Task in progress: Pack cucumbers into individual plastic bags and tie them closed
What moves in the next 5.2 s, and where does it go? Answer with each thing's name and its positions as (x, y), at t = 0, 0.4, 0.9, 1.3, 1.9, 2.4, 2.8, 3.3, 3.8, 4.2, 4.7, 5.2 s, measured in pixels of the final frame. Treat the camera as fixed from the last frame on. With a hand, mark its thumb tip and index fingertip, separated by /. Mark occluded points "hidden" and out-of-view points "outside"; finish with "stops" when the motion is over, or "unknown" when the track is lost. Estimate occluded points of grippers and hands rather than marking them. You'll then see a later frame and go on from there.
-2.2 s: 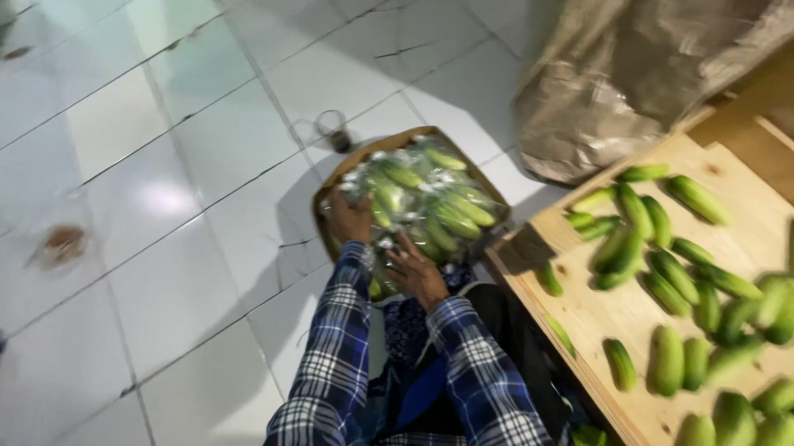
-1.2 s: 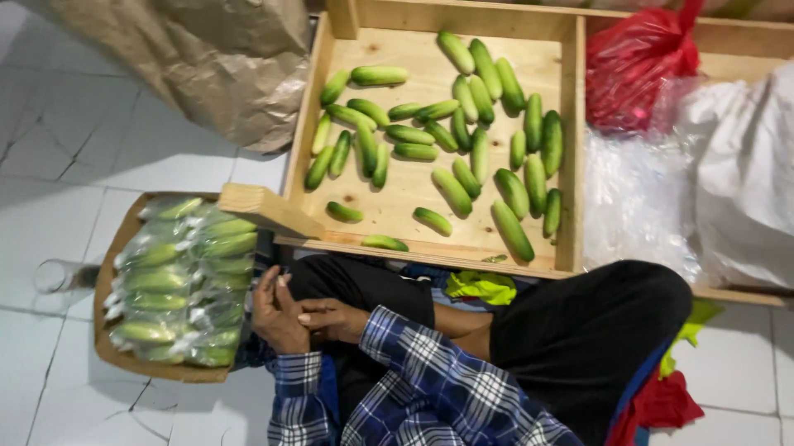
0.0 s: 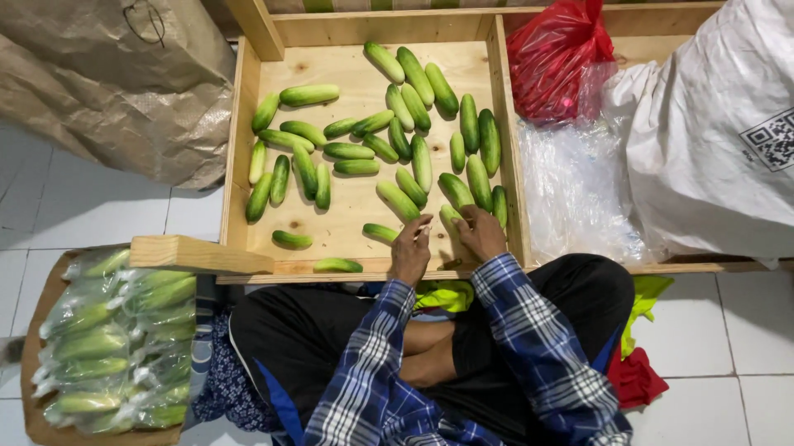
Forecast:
plump green cucumber: (457, 193) (453, 189) (448, 195) (443, 212) (391, 238) (371, 257) (378, 278) (415, 313) (418, 318) (421, 324) (416, 337) (418, 334)
neon yellow wiping cloth: (443, 296) (443, 296) (443, 296) (443, 296) (425, 293) (424, 293) (448, 287) (411, 274) (419, 275) (432, 267) (420, 276) (418, 281)
left hand: (426, 229)/(431, 215) (448, 219)/(466, 202) (441, 235)/(452, 206) (437, 233)/(442, 197) (406, 243)/(383, 224) (361, 245)/(369, 239) (364, 263)/(372, 249) (404, 287)/(397, 259) (413, 287)/(414, 258) (411, 295)/(418, 263) (405, 298)/(410, 281) (409, 303)/(411, 286)
right hand: (454, 222)/(459, 212) (462, 207)/(470, 204) (459, 210)/(465, 200) (447, 219)/(455, 201) (430, 302)/(437, 285) (432, 304)/(435, 282) (449, 311)/(464, 289) (442, 307)/(426, 287) (436, 309)/(432, 292) (455, 286)/(446, 267) (448, 306)/(437, 286) (452, 318)/(436, 293)

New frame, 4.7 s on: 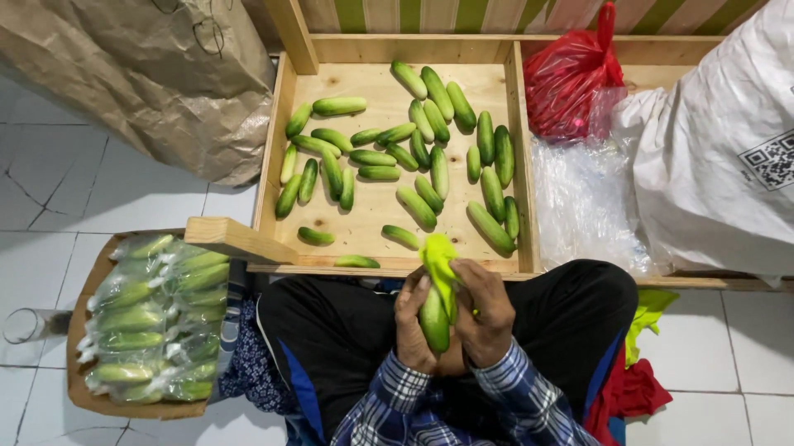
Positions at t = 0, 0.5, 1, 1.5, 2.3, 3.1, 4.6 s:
plump green cucumber: (434, 315) (435, 315) (433, 317) (433, 318) (425, 334) (415, 286) (515, 208)
neon yellow wiping cloth: (439, 263) (439, 265) (443, 265) (455, 265) (448, 285) (444, 296) (443, 285)
left hand: (426, 280)/(430, 266) (428, 288)/(430, 272) (418, 277)/(429, 265) (419, 282)/(426, 269) (399, 302)/(421, 294) (399, 263)/(425, 261) (531, 187)/(523, 188)
right hand: (465, 288)/(456, 267) (468, 300)/(454, 274) (463, 299)/(458, 278) (451, 318)/(459, 289) (449, 337)/(440, 317) (443, 321)/(435, 297) (543, 203)/(538, 199)

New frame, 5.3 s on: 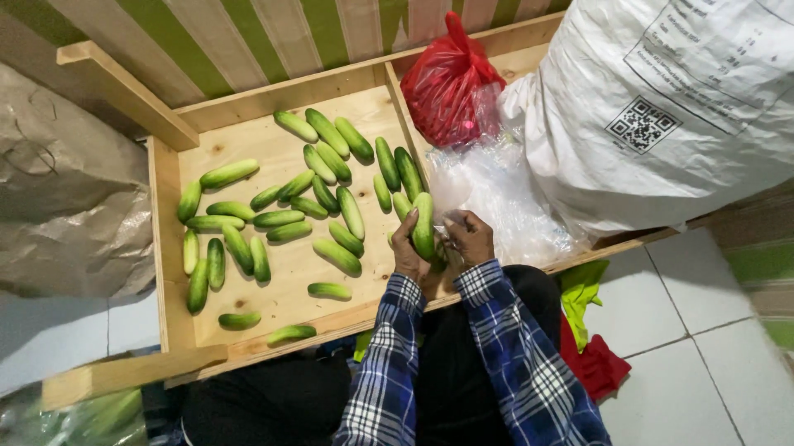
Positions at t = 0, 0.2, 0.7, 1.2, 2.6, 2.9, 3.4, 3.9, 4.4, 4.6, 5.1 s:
plump green cucumber: (423, 227) (397, 228) (336, 264) (361, 292) (421, 277) (400, 288) (388, 295) (385, 291) (374, 317) (382, 303) (365, 296)
small clear plastic bag: (447, 228) (416, 217) (328, 233) (337, 265) (345, 275) (349, 296) (340, 309) (329, 325) (311, 317) (317, 314) (330, 304)
left hand: (419, 211)/(421, 207) (392, 210)/(399, 198) (322, 253)/(320, 241) (361, 291)/(352, 273) (339, 304)/(345, 294) (374, 328)/(361, 311) (323, 326)/(328, 324) (330, 321)/(329, 316) (334, 305)/(335, 302) (352, 301)/(354, 299) (348, 286)/(352, 285)
right hand: (445, 222)/(448, 212) (422, 242)/(421, 232) (407, 257)/(410, 237) (369, 318)/(365, 288) (391, 291)/(406, 281) (365, 315)/(381, 302) (358, 321)/(371, 307) (371, 313)/(387, 288) (374, 337)/(368, 299) (383, 320)/(378, 287) (370, 308)/(365, 277)

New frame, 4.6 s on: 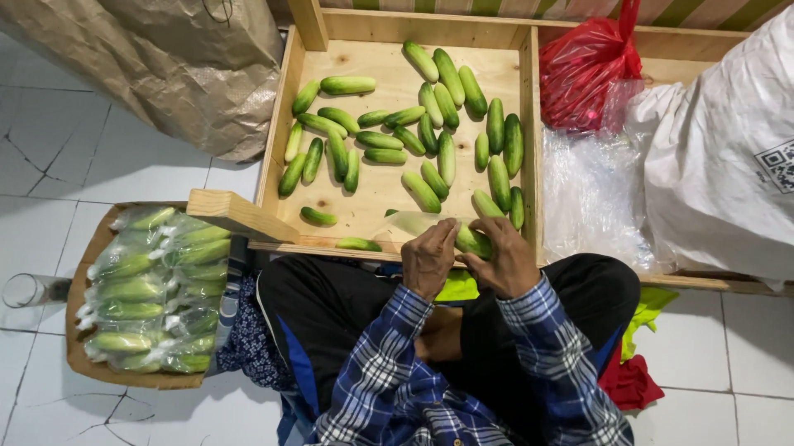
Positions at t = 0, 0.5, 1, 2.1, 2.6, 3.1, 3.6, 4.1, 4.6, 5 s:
plump green cucumber: (469, 240) (464, 225) (446, 225) (439, 230) (446, 237) (444, 233) (448, 233) (451, 239) (450, 255) (454, 249)
small clear plastic bag: (413, 227) (429, 222) (449, 217) (456, 226) (460, 229) (455, 229) (458, 227) (454, 234) (450, 247) (459, 242)
left hand: (457, 223)/(457, 223) (454, 210)/(457, 212) (440, 198)/(445, 199) (447, 217)/(445, 208) (452, 212)/(451, 213) (444, 209)/(437, 223) (461, 215)/(457, 208) (464, 216)/(461, 212) (467, 237)/(459, 217) (472, 232)/(471, 227)
right hand: (464, 256)/(471, 225) (462, 239)/(470, 209) (468, 244)/(458, 233) (488, 221)/(486, 224) (489, 219)/(501, 194) (485, 219)/(489, 210) (475, 218)/(481, 208) (464, 226)/(471, 216) (472, 237)/(479, 231) (474, 225)/(482, 219)

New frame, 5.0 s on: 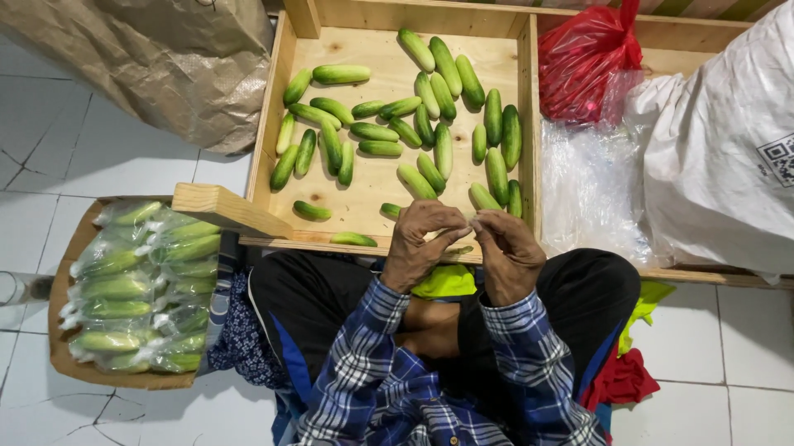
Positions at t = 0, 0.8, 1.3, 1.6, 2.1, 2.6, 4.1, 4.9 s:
plump green cucumber: (452, 248) (450, 249) (444, 253) (443, 257) (442, 273) (426, 273) (454, 282) (426, 206)
small clear plastic bag: (457, 240) (453, 245) (447, 248) (446, 254) (446, 268) (433, 265) (456, 274) (426, 207)
left hand: (470, 231)/(469, 226) (462, 230)/(463, 218) (467, 238)/(456, 206) (469, 244)/(461, 201) (470, 247)/(471, 239) (455, 242)/(458, 240) (460, 244)/(461, 248) (417, 216)/(426, 220)
right hand: (473, 223)/(480, 217) (467, 230)/(474, 225) (463, 240)/(472, 231) (463, 246)/(475, 212) (471, 253)/(473, 239) (455, 252)/(453, 234) (462, 250)/(463, 232) (441, 217)/(440, 203)

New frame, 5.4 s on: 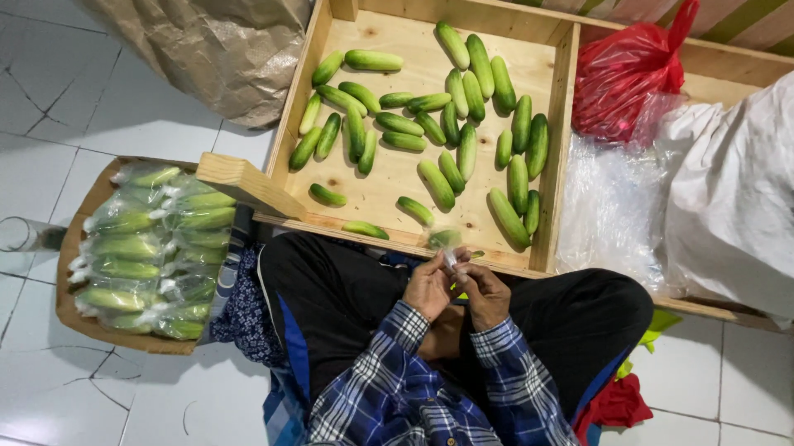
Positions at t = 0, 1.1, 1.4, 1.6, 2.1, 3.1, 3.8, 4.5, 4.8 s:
plump green cucumber: (443, 240) (448, 215) (461, 221) (466, 225) (445, 234) stops
small clear plastic bag: (444, 244) (450, 219) (460, 221) (461, 226) (442, 227) stops
left hand: (443, 248)/(462, 250) (460, 233)/(458, 229) (446, 227)/(450, 222) (438, 223)/(439, 223) (440, 224)/(442, 215) (438, 227)/(445, 219) (438, 222)/(445, 216) (434, 227)/(434, 220) (441, 227)/(441, 221)
right hand: (460, 273)/(460, 268) (461, 250)/(462, 242) (449, 230)/(455, 224) (443, 231)/(443, 221) (446, 217)/(448, 211) (446, 221)/(447, 216) (448, 221)/(452, 213) (442, 228)/(443, 219) (438, 230)/(445, 219)

